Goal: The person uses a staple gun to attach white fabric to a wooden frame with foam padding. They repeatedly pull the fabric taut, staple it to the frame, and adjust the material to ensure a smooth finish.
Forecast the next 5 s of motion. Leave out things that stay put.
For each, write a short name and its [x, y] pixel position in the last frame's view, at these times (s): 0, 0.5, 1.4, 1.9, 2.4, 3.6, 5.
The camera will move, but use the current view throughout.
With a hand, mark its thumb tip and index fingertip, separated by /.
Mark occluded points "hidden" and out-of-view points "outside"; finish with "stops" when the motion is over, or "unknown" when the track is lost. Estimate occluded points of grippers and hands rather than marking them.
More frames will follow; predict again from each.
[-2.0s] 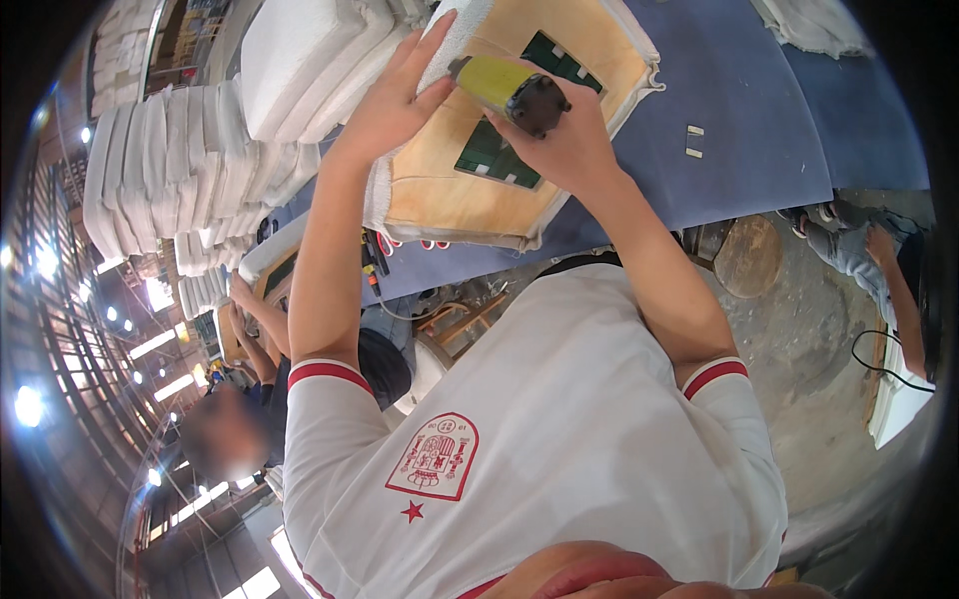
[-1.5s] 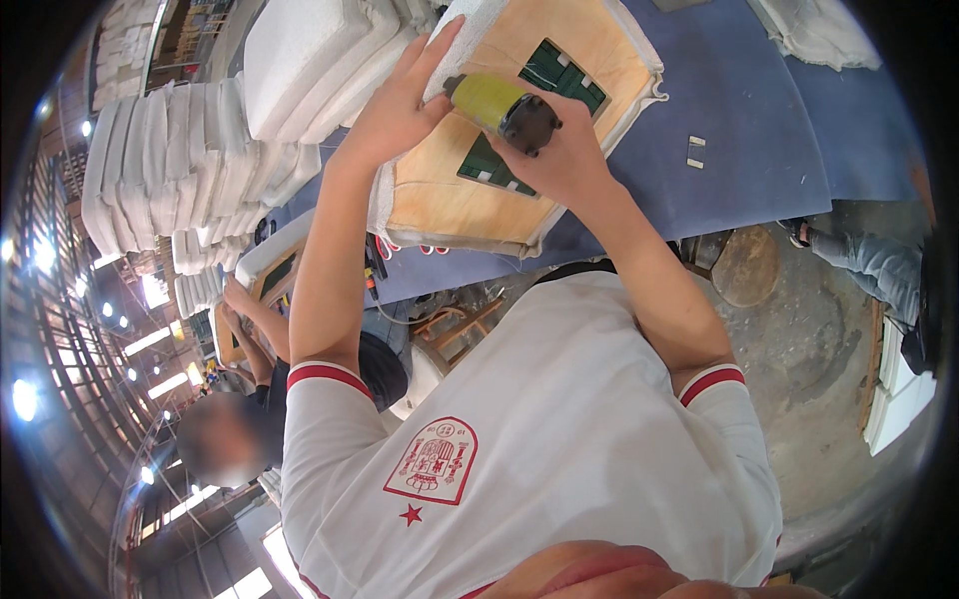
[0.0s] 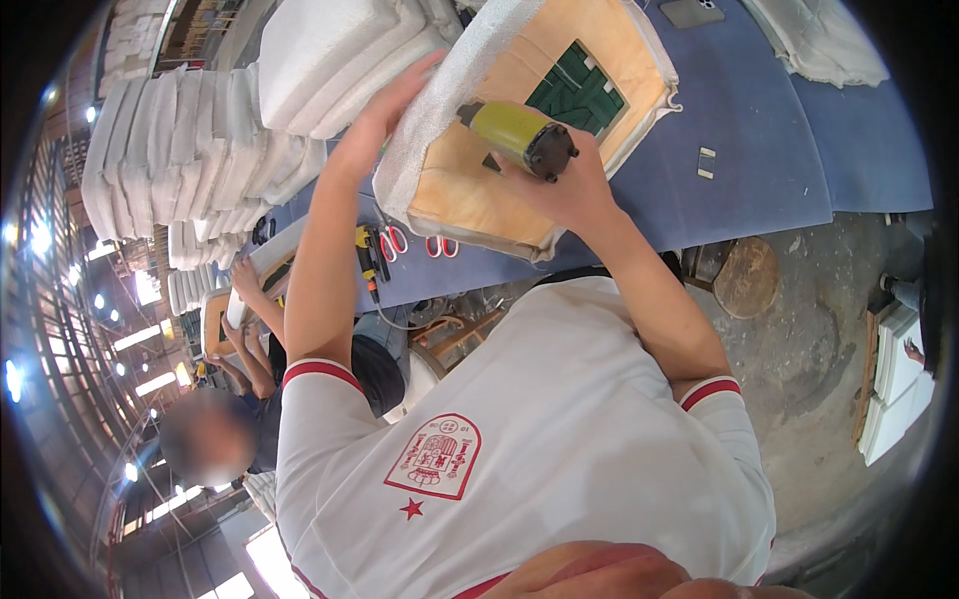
white fabric cushion on wooden frame: [524, 120] [527, 129] [524, 137] [525, 138] [530, 126] [511, 141] [635, 150]
yellow pneumatic staple gun: [517, 136] [514, 136] [503, 159] [493, 161] [484, 183] [494, 198] [731, 156]
left hand: [439, 87]/[445, 50] [452, 123]/[454, 66] [419, 117]/[419, 79] [434, 157]/[435, 87] [429, 173]/[444, 92] [426, 188]/[428, 117] [639, 186]/[609, 74]
right hand: [498, 164]/[497, 115] [494, 165]/[495, 115] [485, 188]/[483, 140] [471, 194]/[473, 141] [457, 220]/[454, 165] [464, 233]/[457, 183] [753, 29]/[722, 16]

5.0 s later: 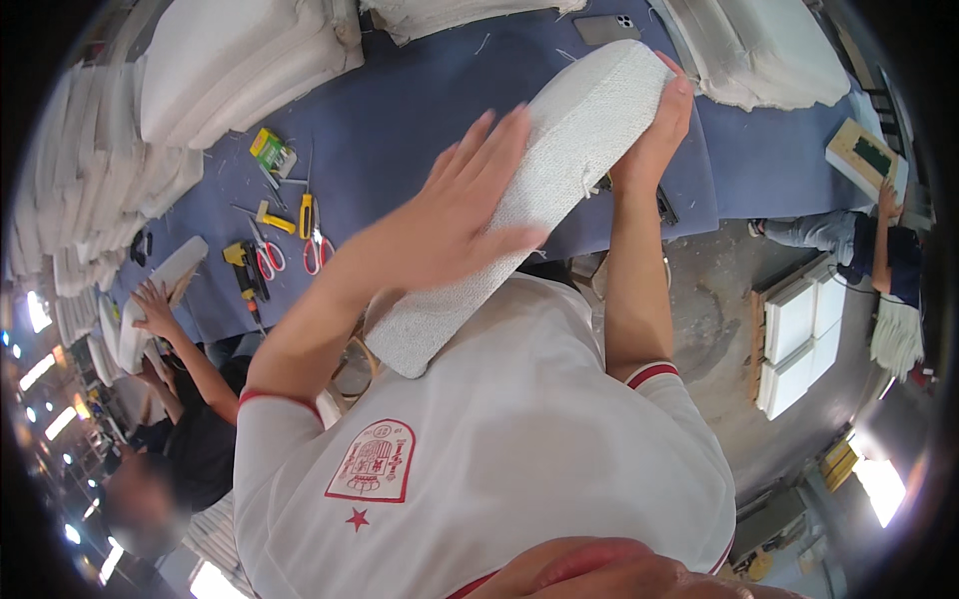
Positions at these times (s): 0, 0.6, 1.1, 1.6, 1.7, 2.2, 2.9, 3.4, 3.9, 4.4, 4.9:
white fabric cushion on wooden frame: [532, 195] [528, 210] [507, 176] [448, 132] [426, 142] [472, 131] [552, 106] [547, 99] [572, 126] [564, 106] [576, 167]
small metal plate with taped ends: [593, 180] [593, 180] [593, 180] [593, 180] [593, 180] [593, 180] [593, 180] [593, 180] [593, 180] [593, 180] [574, 191]
left hand: [536, 239]/[518, 117] [637, 133]/[586, 94] [411, 232]/[411, 223] [409, 280]/[388, 252] [415, 263]/[396, 238] [418, 274]/[375, 221] [470, 198]/[382, 84] [502, 173]/[418, 82] [499, 185]/[420, 104] [478, 149]/[405, 85] [511, 231]/[442, 153]
right hand: [684, 81]/[651, 58] [677, 87]/[656, 70] [624, 179]/[660, 143] [392, 226]/[292, 189] [371, 205]/[287, 167] [631, 129]/[621, 16] [504, 172]/[491, 173] [520, 185]/[512, 174] [521, 213]/[513, 208] [611, 184]/[612, 183] [539, 226]/[542, 235]

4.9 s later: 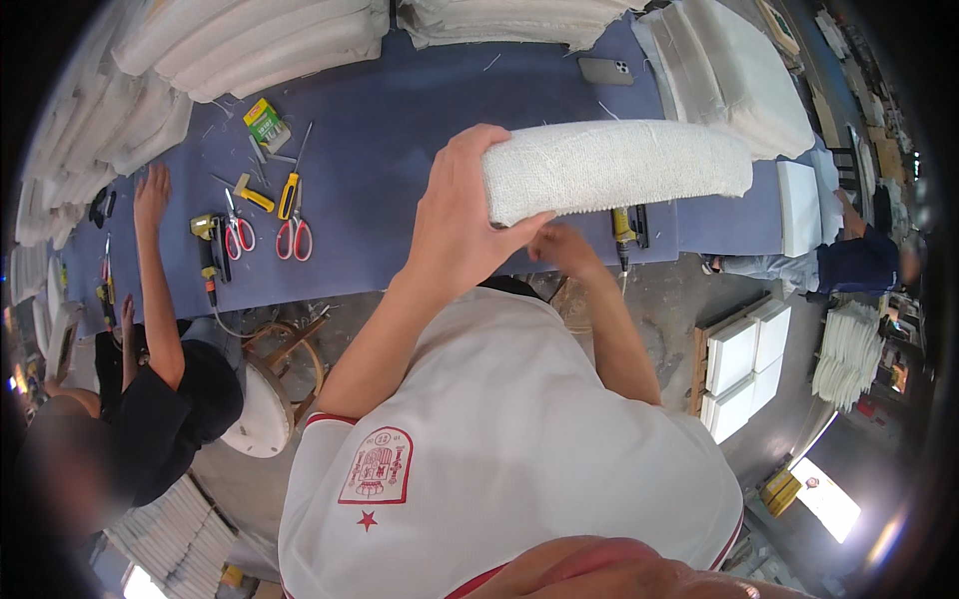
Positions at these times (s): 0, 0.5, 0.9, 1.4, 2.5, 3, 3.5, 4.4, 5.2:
white fabric cushion on wooden frame: [611, 168] [608, 181] [616, 179] [607, 123] [578, 87] [572, 86] [599, 99] [650, 126] [645, 81]
yellow pneumatic staple gun: [625, 228] [625, 228] [625, 228] [625, 228] [574, 116] [533, 106] [626, 183] [655, 212] [655, 212]
small metal plate with taped ends: [572, 202] [565, 204] [557, 198] [536, 188] hidden [559, 198] stops
left hand: [541, 216]/[500, 133] [538, 237]/[510, 156] [531, 230]/[502, 148] [522, 151]/[479, 74] [495, 50]/outside [482, 55]/[452, 3] [489, 97]/[462, 29] [731, 95]/[702, 78] [720, 107]/[692, 65]
right hand: [527, 234]/[525, 245] [572, 213]/[591, 242] [562, 203]/[588, 231] [542, 185]/[542, 185] [538, 130]/[536, 115] [492, 118]/[503, 101] [598, 195]/[604, 182] [713, 136]/[688, 137] [700, 117]/[694, 146]

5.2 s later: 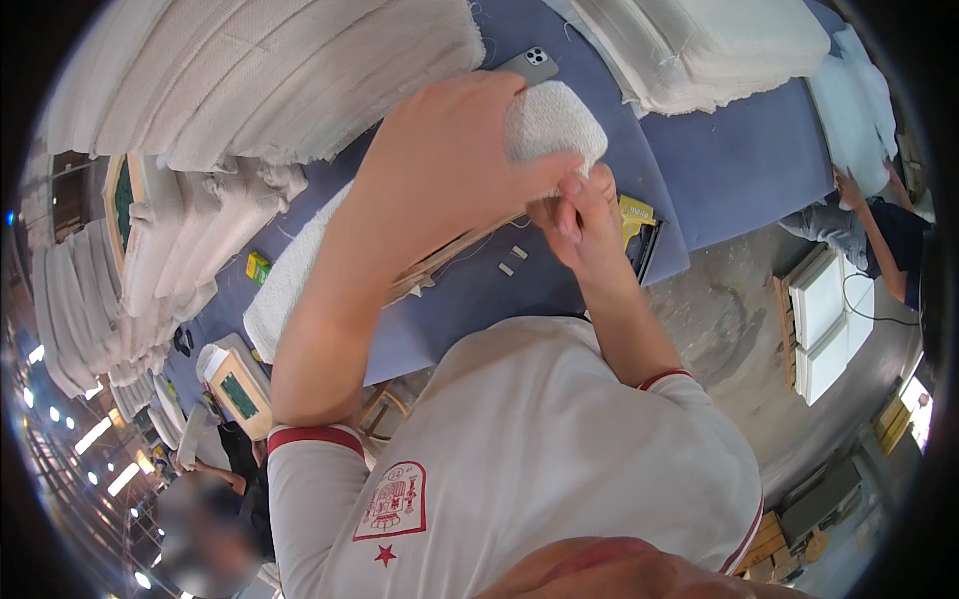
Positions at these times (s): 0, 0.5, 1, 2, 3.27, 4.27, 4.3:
white fabric cushion on wooden frame: [420, 225] [417, 271] [446, 306] [480, 319] [439, 228] [429, 217] [429, 219]
yellow pneumatic staple gun: [637, 229] [637, 229] [637, 229] [637, 229] [629, 220] [596, 181] [599, 182]
small metal plate with taped ends: [512, 261] hidden hidden [642, 244] [564, 225] stops
left hand: [568, 165]/[510, 99] [600, 217]/[543, 172] [613, 260]/[579, 228] [607, 285]/[599, 224] [556, 124]/[594, 75] [509, 108]/[565, 56] [512, 111]/[564, 52]
right hand: [564, 177]/[569, 231] [510, 276]/[501, 257] [635, 244]/[625, 225] [631, 232]/[631, 194] [613, 240]/[643, 212] [548, 189]/[562, 176] [551, 189]/[563, 174]

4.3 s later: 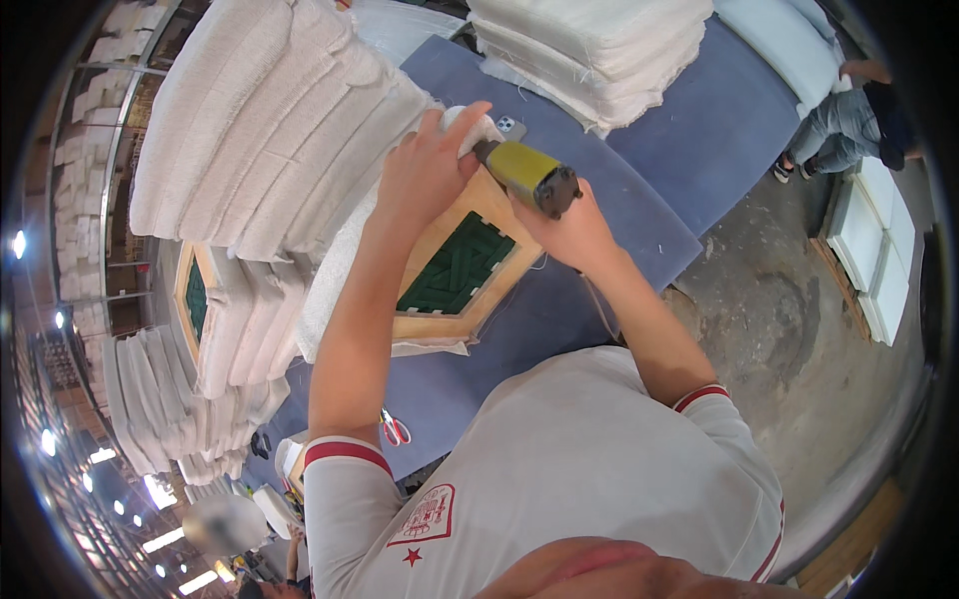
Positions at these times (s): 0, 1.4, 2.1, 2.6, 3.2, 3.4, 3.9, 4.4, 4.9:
white fabric cushion on wooden frame: [435, 255] [436, 291] [455, 293] [486, 316] [477, 280] [436, 285] [443, 291] [431, 291] [436, 295]
yellow pneumatic staple gun: [527, 175] [636, 237] [555, 261] [618, 331] [563, 280] [500, 236] [512, 232] [483, 246] [466, 264]
left hand: [469, 160]/[482, 105] [426, 312]/[385, 219] [437, 150]/[427, 162] [557, 281]/[491, 216] [490, 234]/[470, 168] [419, 170]/[416, 135] [427, 207]/[432, 143] [421, 224]/[434, 146] [386, 211]/[379, 167]
right hand: [508, 201]/[519, 190] [632, 255]/[649, 226] [523, 269]/[527, 239] [588, 332]/[584, 291] [551, 295]/[543, 250] [485, 256]/[482, 212] [476, 239]/[489, 212] [466, 260]/[475, 218] [450, 272]/[455, 241]

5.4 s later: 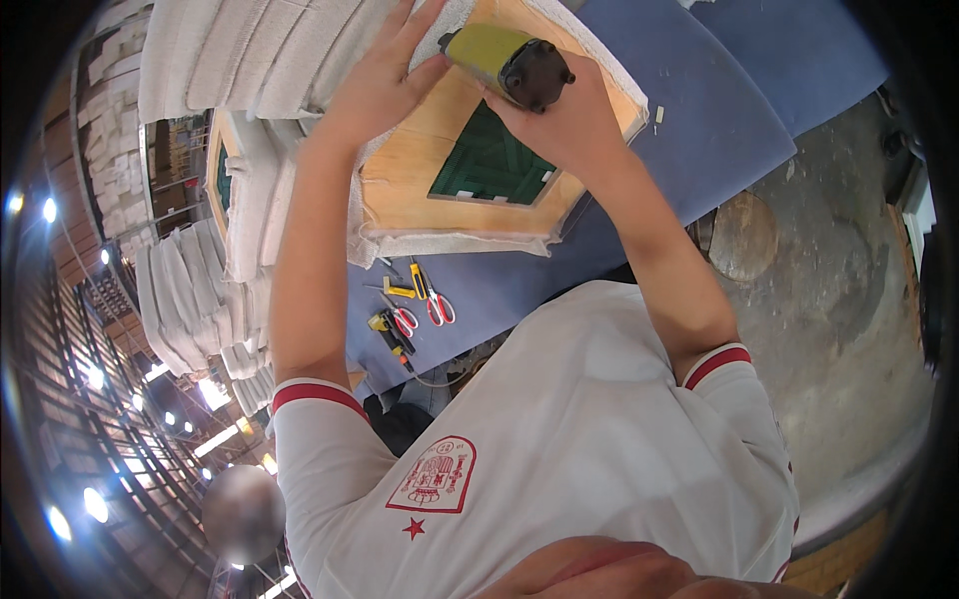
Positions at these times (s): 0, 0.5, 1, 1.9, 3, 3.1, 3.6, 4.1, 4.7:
white fabric cushion on wooden frame: [487, 135] [478, 128] [482, 136] [487, 141] [470, 145] [474, 145] [469, 155] [459, 158] [467, 163]
yellow pneumatic staple gun: [506, 64] [512, 101] [511, 103] [496, 138] [472, 167] [465, 163] [451, 168] [454, 185] [442, 200]
left hand: [436, 60]/outside [418, 66]/[411, 7] [420, 87]/[422, 32] [384, 81]/[393, 38] [377, 116]/[368, 68] [378, 128]/[370, 76] [399, 153]/[391, 86] [376, 153]/[371, 88] [389, 181]/[380, 114]
right hand: [487, 97]/[499, 48] [489, 131]/[485, 64] [488, 133]/[497, 72] [483, 164]/[483, 109] [452, 192]/[445, 139] [454, 189]/[446, 138] [435, 194]/[425, 142] [436, 211]/[426, 162] [429, 224]/[421, 175]

